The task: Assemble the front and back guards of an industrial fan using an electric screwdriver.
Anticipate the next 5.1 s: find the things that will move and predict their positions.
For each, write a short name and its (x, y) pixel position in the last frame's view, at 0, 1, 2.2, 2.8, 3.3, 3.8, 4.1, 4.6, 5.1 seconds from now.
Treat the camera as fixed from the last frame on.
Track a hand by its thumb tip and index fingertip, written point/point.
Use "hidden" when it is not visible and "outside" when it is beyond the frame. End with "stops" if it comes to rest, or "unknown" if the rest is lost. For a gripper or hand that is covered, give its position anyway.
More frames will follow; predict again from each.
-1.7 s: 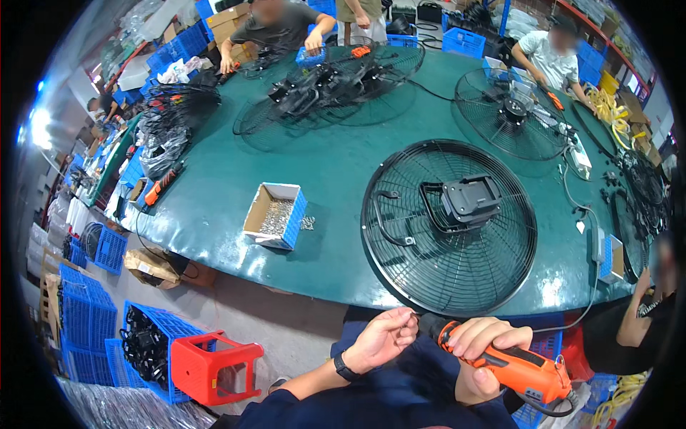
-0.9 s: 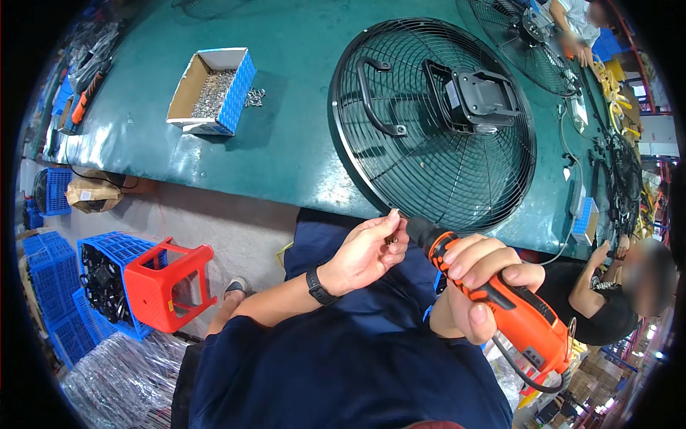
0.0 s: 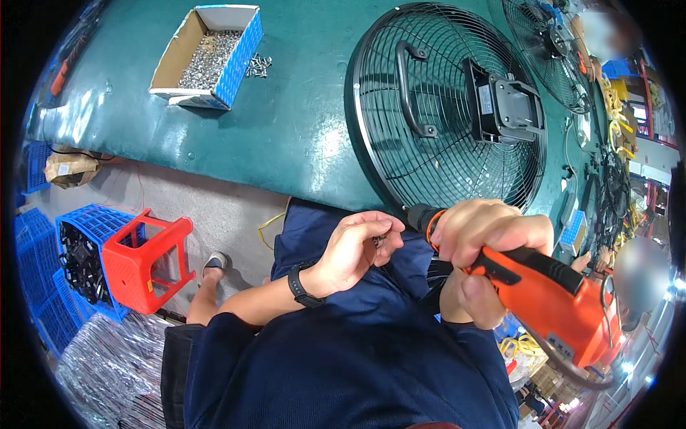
orange electric screwdriver: (520, 279) (591, 290) (578, 225) (569, 201) (573, 225) (542, 214) (526, 219) (557, 294) (548, 310)
black fan guard with motor and rim: (448, 109) (448, 109) (448, 109) (448, 109) (448, 109) (466, 132) (457, 113) (437, 110) (437, 110)
left hand: (386, 222)/(399, 229) (588, 346)/(588, 269) (574, 261)/(576, 189) (493, 282)/(474, 279) (471, 264)/(458, 234) (382, 171)/(370, 160) (368, 92)/(348, 106) (394, 225)/(401, 217) (394, 228)/(405, 231)
right hand: (456, 278)/(505, 241) (444, 284)/(491, 220) (489, 251)/(509, 194) (585, 191)/(573, 169) (590, 217)/(582, 189) (552, 203)/(548, 187) (528, 215)/(523, 196) (560, 306)/(567, 279) (544, 330)/(569, 296)

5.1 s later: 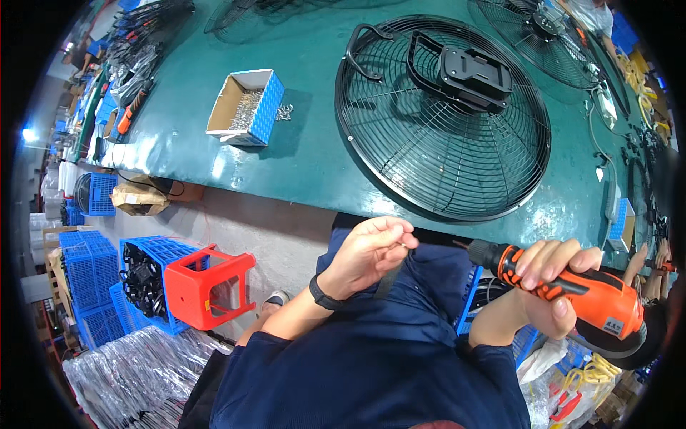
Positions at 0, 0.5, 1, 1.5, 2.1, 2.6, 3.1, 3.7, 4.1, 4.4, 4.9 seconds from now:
orange electric screwdriver: (557, 283) (550, 287) (560, 299) (559, 310) (545, 296) (541, 286) (537, 266) (544, 226) (487, 184) (507, 170) (550, 179)
handful of small silver screws: hidden hidden hidden hidden (438, 240) (438, 239) (442, 220) hidden hidden hidden hidden
left hand: (398, 226)/(410, 229) (408, 270)/(420, 279) (421, 290)/(413, 284) (429, 270)/(432, 269) (430, 226)/(437, 237) (433, 230)/(437, 243) (438, 219)/(443, 230) (429, 221)/(444, 225) (405, 223)/(418, 216) (395, 224)/(407, 214) (352, 174)/(358, 167)
right hand: (558, 309)/(582, 260) (563, 325)/(592, 266) (568, 335)/(593, 284) (569, 347)/(598, 299) (552, 337)/(591, 278) (544, 327)/(582, 268) (530, 289)/(565, 239) (458, 223)/(480, 175) (443, 210)/(453, 169) (460, 190)/(476, 151) (542, 168)/(544, 161)

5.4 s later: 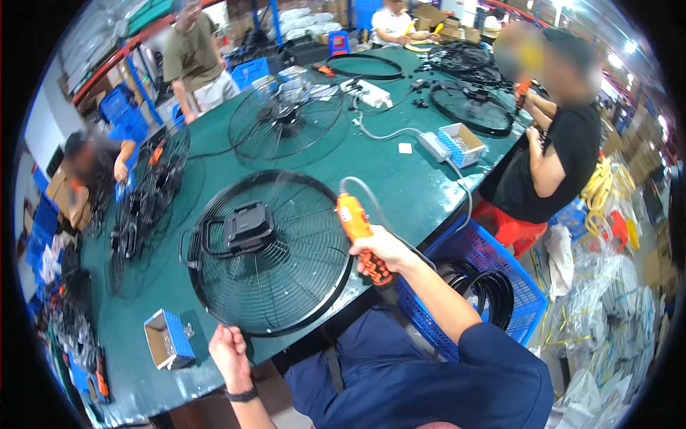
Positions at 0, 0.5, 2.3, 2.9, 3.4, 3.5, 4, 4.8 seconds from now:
orange electric screwdriver: (362, 241) (410, 254) (409, 285) (411, 285) (408, 283) (408, 284) (400, 286) (389, 288)
left hand: (225, 327)/(228, 326) (280, 330)/(289, 329) (317, 328)/(325, 325) (322, 322)/(328, 320) (324, 322)/(328, 318) (324, 322)/(328, 319) (323, 324)/(327, 322) (321, 327)/(325, 326)
right hand: (352, 249)/(354, 242) (420, 260)/(400, 226) (389, 314)/(384, 280) (385, 315)/(380, 281) (385, 310)/(380, 276) (386, 311)/(381, 277) (379, 314)/(373, 280) (371, 313)/(368, 279)

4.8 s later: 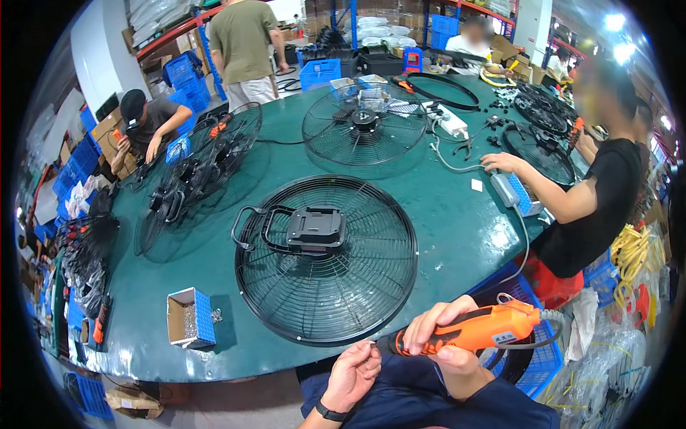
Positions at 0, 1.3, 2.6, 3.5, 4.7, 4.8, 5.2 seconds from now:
orange electric screwdriver: (466, 330) (471, 327) (433, 265) (434, 223) (432, 231) stops
black fan guard with motor and rim: (326, 257) (326, 257) (326, 257) (326, 257) (402, 168) (411, 174) (405, 198)
handful of small silver screws: hidden (392, 323) (375, 353) hidden hidden hidden hidden
left hand: (365, 348)/(370, 348) (389, 323)/(397, 326) (372, 341)/(383, 337) (195, 309)/(193, 308) (287, 295)/(261, 269) (306, 293)/(276, 263) (329, 339)/(300, 276)
right hand: (442, 351)/(449, 317) (451, 343)/(463, 306) (415, 276)/(412, 251) (427, 237)/(434, 212) (440, 162)/(409, 152) (457, 174)/(422, 166) (444, 195)/(409, 191)

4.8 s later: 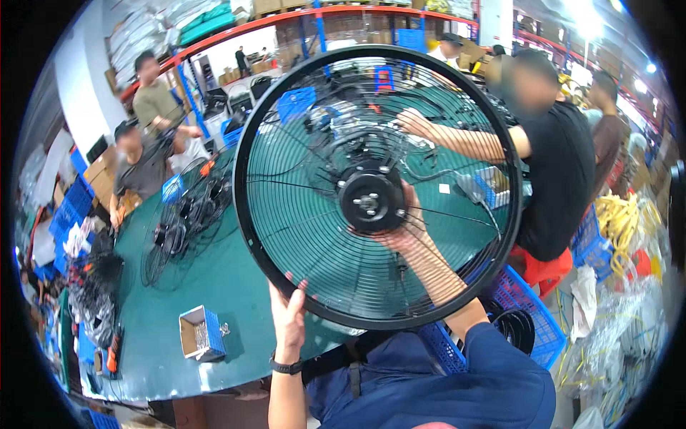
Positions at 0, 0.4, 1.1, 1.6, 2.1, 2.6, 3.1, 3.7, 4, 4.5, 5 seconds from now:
black fan guard with motor and rim: (375, 188) (374, 209) (342, 251) (342, 240) (349, 216) (418, 162) (446, 163) (451, 164) (449, 165) (459, 165) (459, 146)
left hand: (297, 294)/(271, 275) (318, 325)/(291, 279) (281, 348)/(275, 310) (282, 345)/(266, 302) (283, 306)/(271, 267) (270, 275)/(251, 249) (250, 171)/(237, 156) (269, 201)/(262, 181) (308, 299)/(302, 262) (311, 308)/(303, 265) (312, 307)/(304, 264)
right hand: (406, 181)/(377, 180) (402, 200)/(371, 201) (471, 261)/(438, 240) (451, 285)/(433, 243) (460, 261)/(436, 228) (492, 211)/(478, 193) (515, 206)/(503, 195) (519, 204)/(506, 197) (514, 201)/(506, 199) (517, 198)/(504, 198) (510, 169)/(501, 170)

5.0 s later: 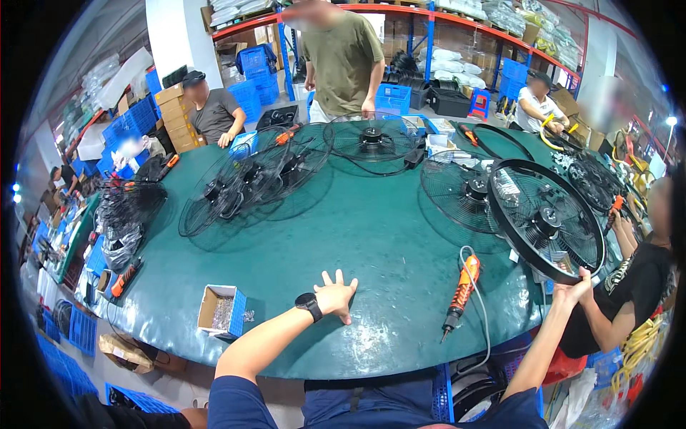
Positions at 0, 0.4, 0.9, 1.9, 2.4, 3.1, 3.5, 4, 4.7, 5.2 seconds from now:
black fan guard with motor and rim: (546, 221) (541, 196) (533, 183) (547, 202) (550, 201) (596, 173) (596, 173) (596, 173) hidden hidden
right hand: (581, 267)/(572, 262) (579, 226)/(574, 224) (560, 206)/(555, 207) (556, 225)/(545, 230) (558, 221)/(546, 228) (496, 272)/(503, 265) (495, 275)/(500, 270) (495, 274)/(500, 270) (499, 273)/(503, 268) (505, 266)/(504, 270)

